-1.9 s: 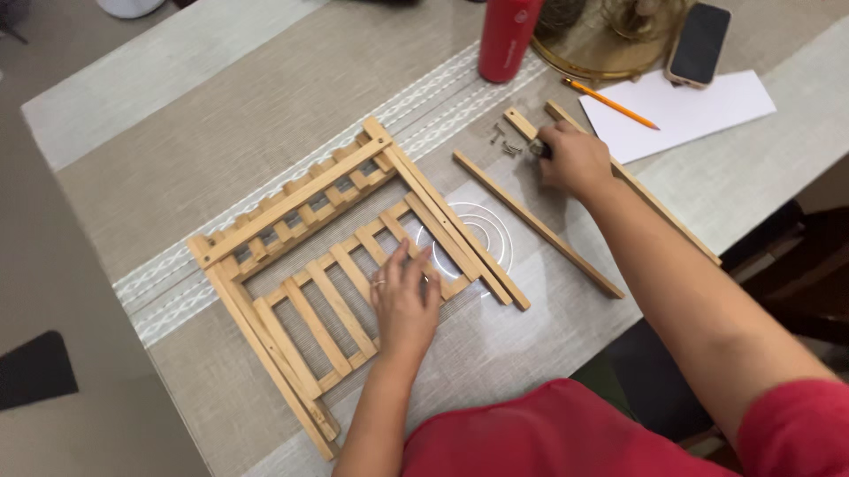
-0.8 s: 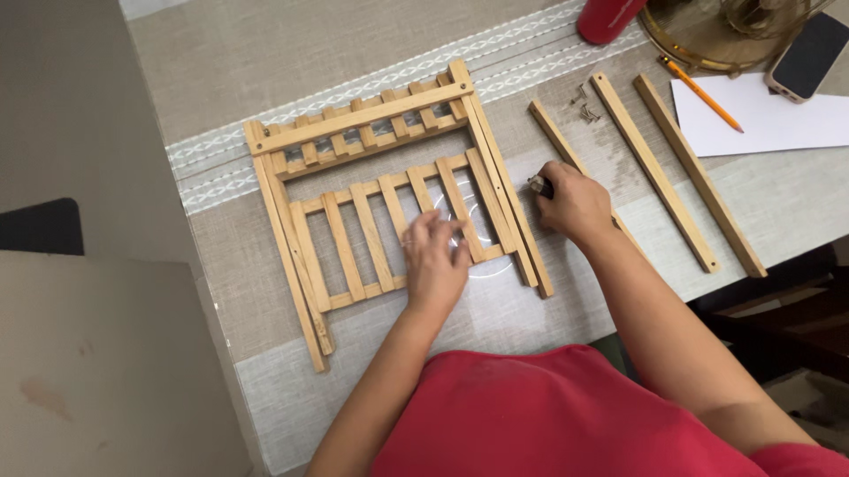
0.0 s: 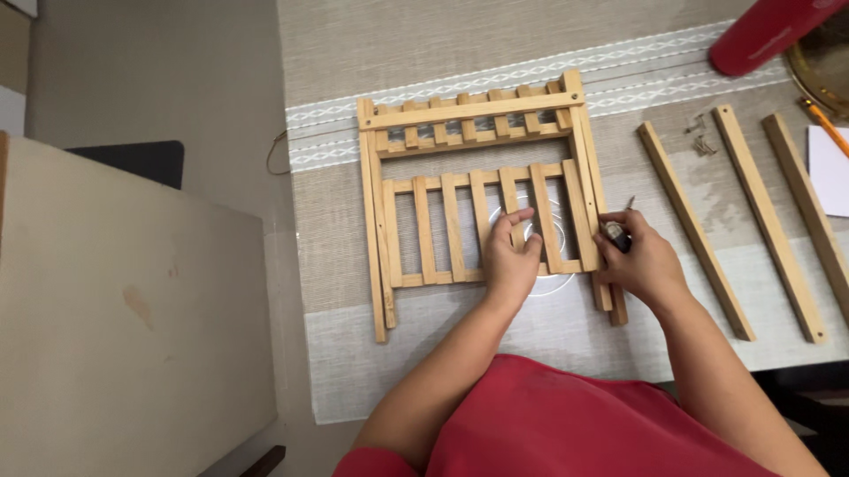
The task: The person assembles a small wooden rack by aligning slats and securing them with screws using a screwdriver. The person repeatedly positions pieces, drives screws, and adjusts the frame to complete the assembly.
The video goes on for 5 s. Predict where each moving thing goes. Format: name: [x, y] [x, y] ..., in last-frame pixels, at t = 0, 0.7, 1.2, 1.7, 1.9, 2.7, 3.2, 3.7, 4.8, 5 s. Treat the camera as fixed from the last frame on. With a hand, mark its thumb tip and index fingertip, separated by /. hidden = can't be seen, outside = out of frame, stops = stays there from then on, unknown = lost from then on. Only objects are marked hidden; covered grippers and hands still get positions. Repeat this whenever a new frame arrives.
wooden rack frame: [475, 144] [474, 144] [470, 140] [459, 153] [463, 154] [480, 162] [483, 159] [477, 163] [472, 156] [471, 157]
slatted wooden shelf panel: [480, 227] [483, 228] [487, 228] [492, 233] [488, 238] [506, 246] [503, 247] [496, 243] [490, 240] [487, 241]
black-handled screwdriver: [617, 236] [611, 203] [631, 195] [632, 186] [631, 193] [637, 191] [637, 196] [628, 198] [618, 187] [621, 190]
left hand: [537, 235]/[530, 214] [504, 232]/[505, 172] [494, 224]/[502, 166] [483, 205]/[490, 170] [492, 204]/[493, 173] [368, 219]/[379, 224] [377, 218]/[397, 224] [370, 215]/[391, 211] [382, 217]/[366, 207] [388, 213]/[357, 199]
right hand: [593, 247]/[608, 220] [580, 218]/[609, 193] [595, 213]/[621, 171] [597, 191]/[602, 178] [595, 195]/[600, 187] [623, 220]/[607, 198] [619, 200]/[611, 212] [610, 199]/[588, 194] [592, 196]/[610, 184] [592, 200]/[611, 179]

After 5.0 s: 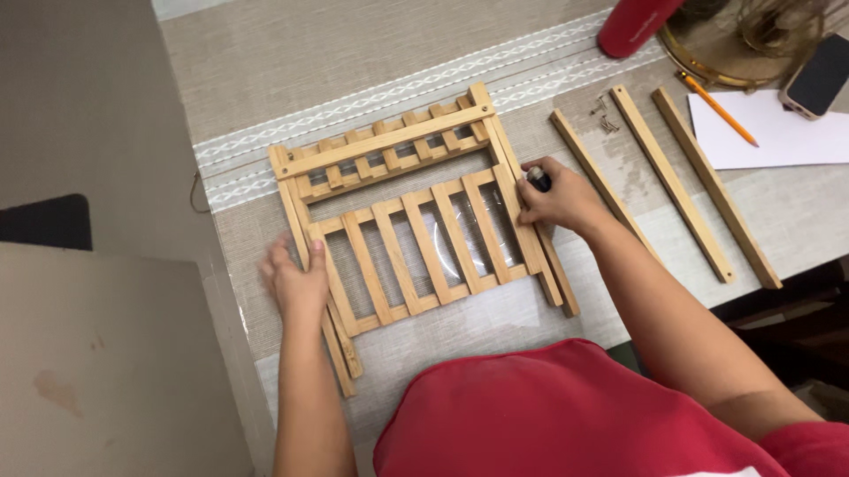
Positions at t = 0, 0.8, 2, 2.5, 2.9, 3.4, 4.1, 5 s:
wooden rack frame: [395, 168] [399, 162] [399, 174] [401, 178] [402, 179] [402, 177] [395, 184] [402, 186]
slatted wooden shelf panel: [424, 248] [462, 277] [438, 248] [444, 251] [446, 255] [452, 250] [444, 260] [456, 265]
black-handled screwdriver: [539, 179] [553, 206] hidden hidden hidden hidden hidden [556, 197]
left hand: [320, 238]/[286, 229] [433, 314]/[415, 282] [304, 253]/[320, 253] [311, 254]/[327, 252] [310, 259]/[330, 256] [306, 252]/[329, 257] [315, 267]/[335, 262] [329, 272]/[344, 265]
right hand: [515, 193]/[529, 170] [528, 221]/[532, 195] [549, 227]/[536, 201] [543, 201]/[518, 206] [541, 214]/[533, 209] [545, 197]/[535, 201] [530, 207]/[523, 197] [528, 217]/[554, 198]

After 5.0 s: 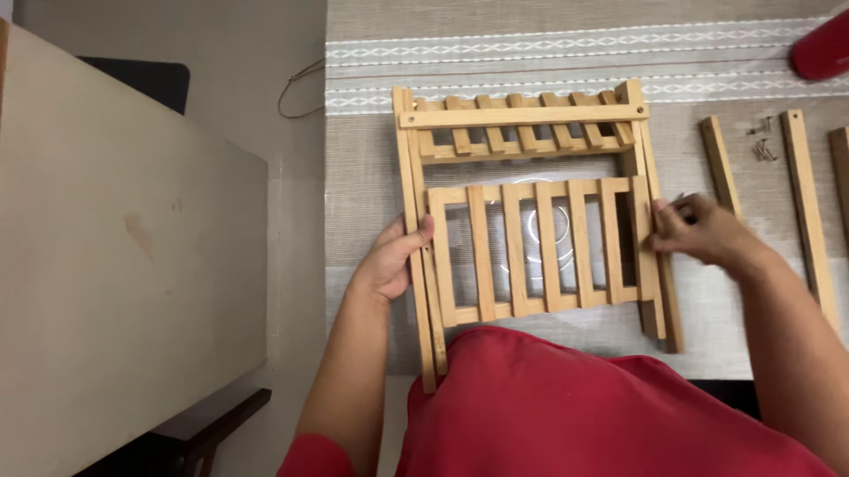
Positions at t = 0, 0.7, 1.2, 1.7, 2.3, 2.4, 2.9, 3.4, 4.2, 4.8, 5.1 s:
black-handled screwdriver: [686, 212] [459, 194] [462, 193] [464, 195] [448, 192] [450, 196] [605, 228] [769, 263] [576, 240] [556, 225] [565, 219]
wooden bar with end holes: [730, 205] [730, 205] [730, 205] [730, 205] [730, 205] [730, 205] [730, 205] [735, 240] [555, 235] [535, 224] [527, 223]
left hand: [430, 218]/[440, 215] [436, 230]/[438, 226] [438, 230]/[440, 224] [439, 221]/[437, 225] [439, 225]/[420, 225] [439, 229]/[418, 224] [433, 219]/[421, 212] [426, 192]/[423, 199] [402, 214]/[407, 205] [426, 240]/[420, 224] [421, 237]/[414, 221]
right hand: [648, 225]/[677, 212] [472, 244]/[460, 211] [456, 238]/[488, 216] [472, 238]/[473, 201] [456, 235]/[454, 200] [462, 239]/[453, 200] [492, 228]/[499, 214] [737, 265]/[770, 245] [561, 254]/[572, 236] [546, 238]/[551, 219] [557, 237]/[559, 210]

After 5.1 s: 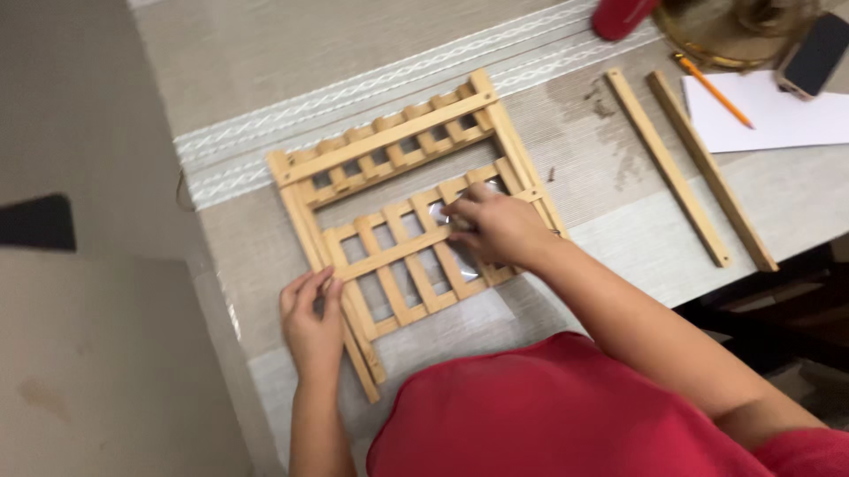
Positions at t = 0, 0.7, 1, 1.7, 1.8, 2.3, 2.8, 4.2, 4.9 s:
black-handled screwdriver: [460, 221] [590, 170] [584, 200] [573, 183] [570, 176] [556, 168] [561, 172] [589, 159] [576, 165]
small metal screw: [550, 174] [542, 196] [539, 205] hidden hidden hidden hidden [534, 189] [533, 187]
left hand: [339, 282]/[328, 269] [520, 214]/[515, 193] [530, 210]/[527, 189] [532, 205]/[531, 184] [533, 204]/[529, 185] [537, 196]/[531, 188] stops
right hand: [459, 239]/[453, 216] [568, 179]/[564, 173] [557, 206]/[553, 206] [544, 192]/[548, 198] [543, 187]/[549, 195] [544, 188]/[554, 189] [544, 192]/[546, 190] [595, 151]/[595, 117] [577, 172]/[581, 141]

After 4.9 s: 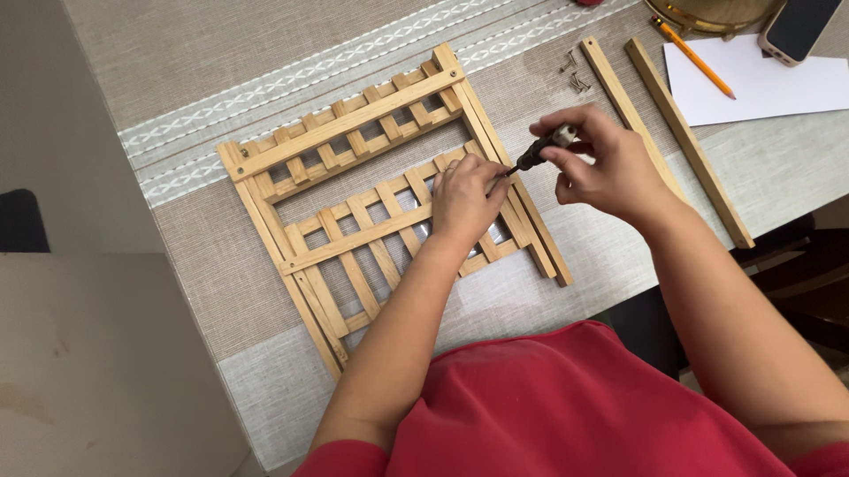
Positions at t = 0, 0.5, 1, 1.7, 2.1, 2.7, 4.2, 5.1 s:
black-handled screwdriver: [541, 150] [533, 156] [534, 153] [527, 147] [533, 147] [531, 152] [521, 156] [527, 144]
left hand: [508, 182]/[505, 173] [511, 184]/[506, 171] [510, 182]/[508, 170] [532, 182]/[516, 146] [535, 166]/[548, 129] [530, 155]/[543, 130] [537, 178]/[528, 141] [526, 165]/[532, 138]
right hand: [543, 157]/[546, 124] [507, 152]/[554, 152] [526, 156]/[550, 137] [528, 161]/[561, 155] [545, 165]/[554, 141] [534, 156]/[550, 137] [521, 117]/[547, 134] [535, 157]/[534, 128]

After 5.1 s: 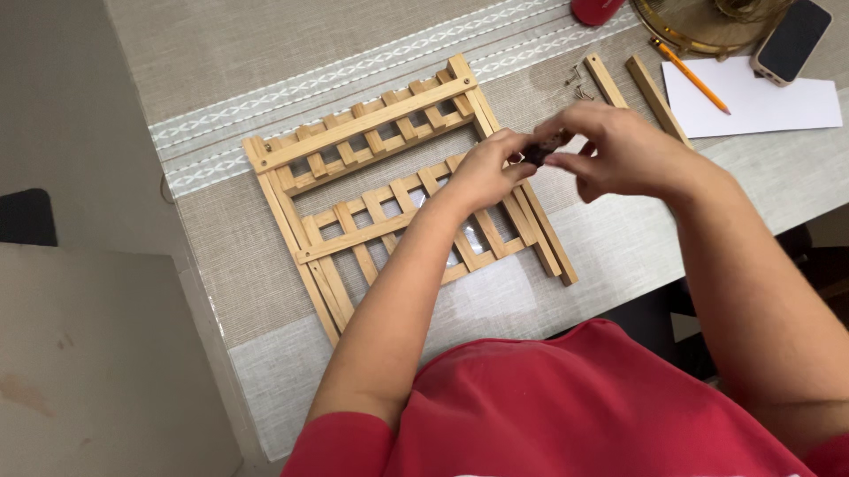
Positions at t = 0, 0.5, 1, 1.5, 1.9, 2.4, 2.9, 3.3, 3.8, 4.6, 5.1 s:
black-handled screwdriver: [536, 154] [533, 159] [542, 159] [539, 160] [540, 156] [599, 113] [566, 141] [563, 141] [560, 140] [559, 134] [572, 163]
wooden bar with end holes: [409, 219] [409, 219] [410, 221] [414, 224] [417, 222] [425, 221] [433, 219] [436, 220] [436, 217] [424, 221] [423, 221]
left hand: [535, 172]/[542, 147] [537, 179]/[536, 148] [466, 213]/[455, 183] [426, 230]/[428, 208] [427, 228]/[429, 206] [431, 229]/[432, 206] [444, 232]/[438, 205] [444, 232]/[438, 208] [438, 233]/[433, 211] [440, 236]/[435, 210] [491, 209]/[492, 187]
right hand: [547, 161]/[546, 135] [534, 138]/[554, 136] [552, 168]/[531, 144] [545, 173]/[533, 150] [540, 169]/[539, 143] [620, 113]/[631, 98] [585, 153]/[596, 157] [582, 149]/[580, 137] [589, 76]/[584, 63] [571, 153]/[591, 132] [590, 172]/[600, 149]

